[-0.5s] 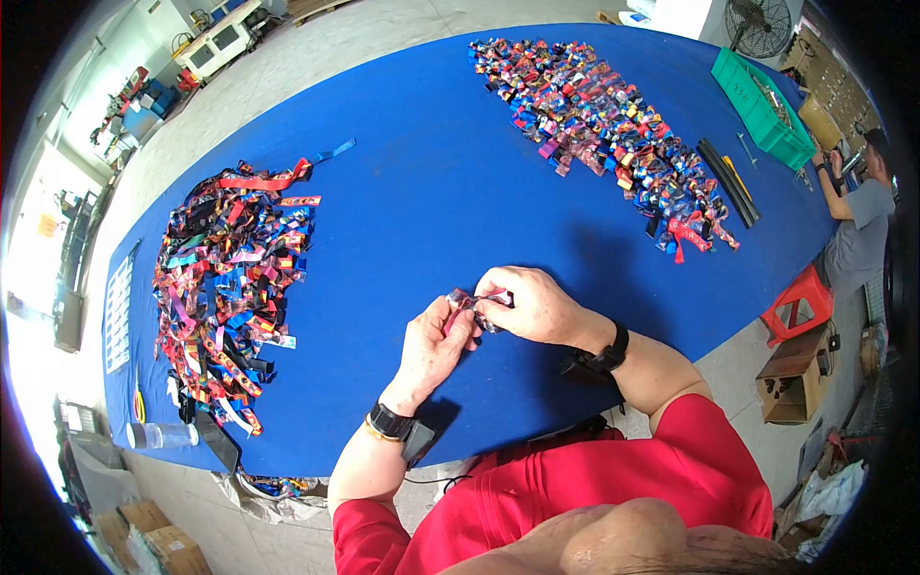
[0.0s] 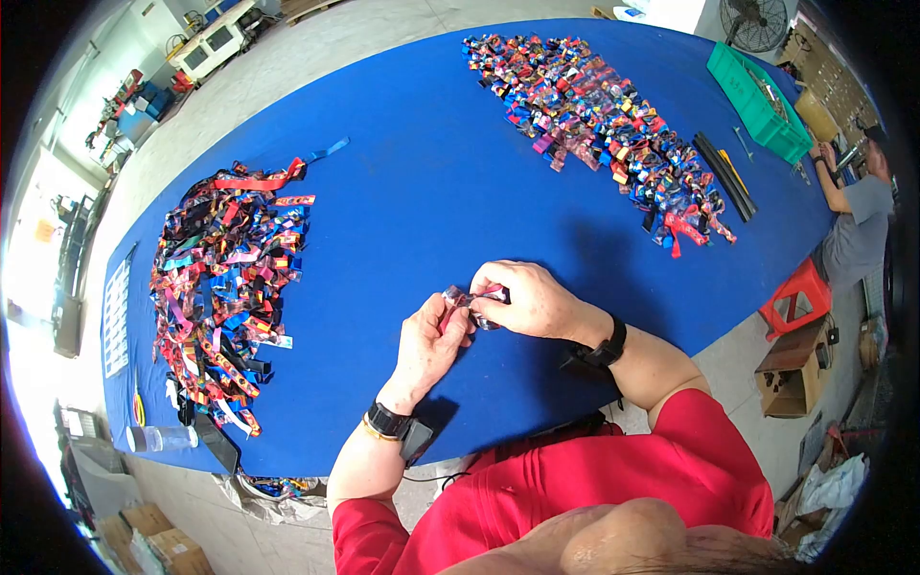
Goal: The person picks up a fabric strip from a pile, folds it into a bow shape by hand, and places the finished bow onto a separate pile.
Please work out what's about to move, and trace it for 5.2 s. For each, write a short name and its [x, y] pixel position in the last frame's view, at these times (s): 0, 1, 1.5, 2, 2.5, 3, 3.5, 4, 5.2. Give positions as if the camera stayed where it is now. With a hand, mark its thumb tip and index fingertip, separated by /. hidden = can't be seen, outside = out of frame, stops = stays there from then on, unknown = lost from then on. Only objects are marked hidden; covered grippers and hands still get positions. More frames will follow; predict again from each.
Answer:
pink patterned fabric bow: [471, 302] [582, 185] [575, 150] [571, 150] [572, 148] stops
right hand: [480, 303]/[485, 293] [593, 185]/[597, 178] [587, 152]/[593, 146] [580, 149]/[586, 146] [581, 149]/[586, 146] [582, 149]/[587, 142] [583, 147]/[591, 132] [583, 144]/[591, 130] [449, 309]/[452, 292]

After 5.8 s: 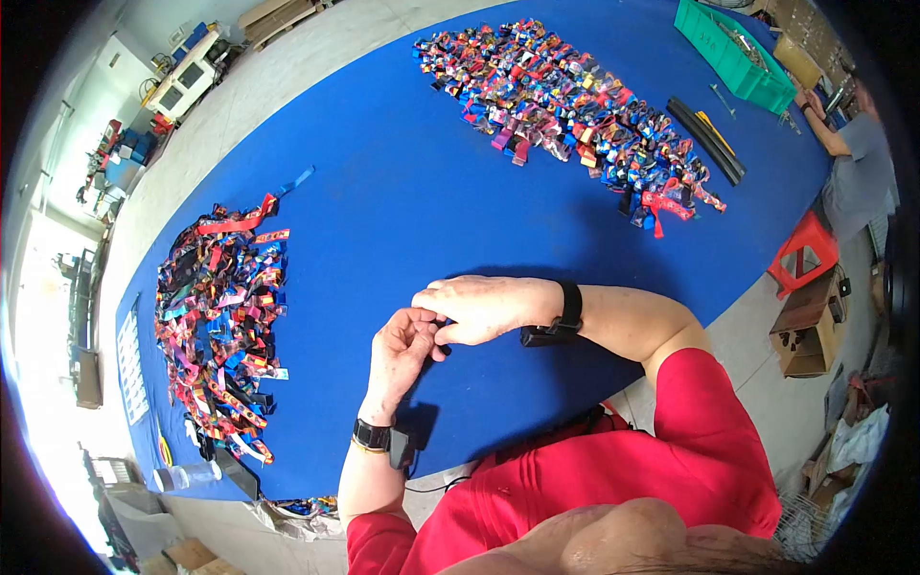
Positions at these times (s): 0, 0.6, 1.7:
left hand: [432, 327]/[437, 318] [427, 327]/[434, 321] [270, 336]/[252, 337]
right hand: [443, 343]/[437, 323] [437, 341]/[417, 319] [439, 342]/[409, 312]

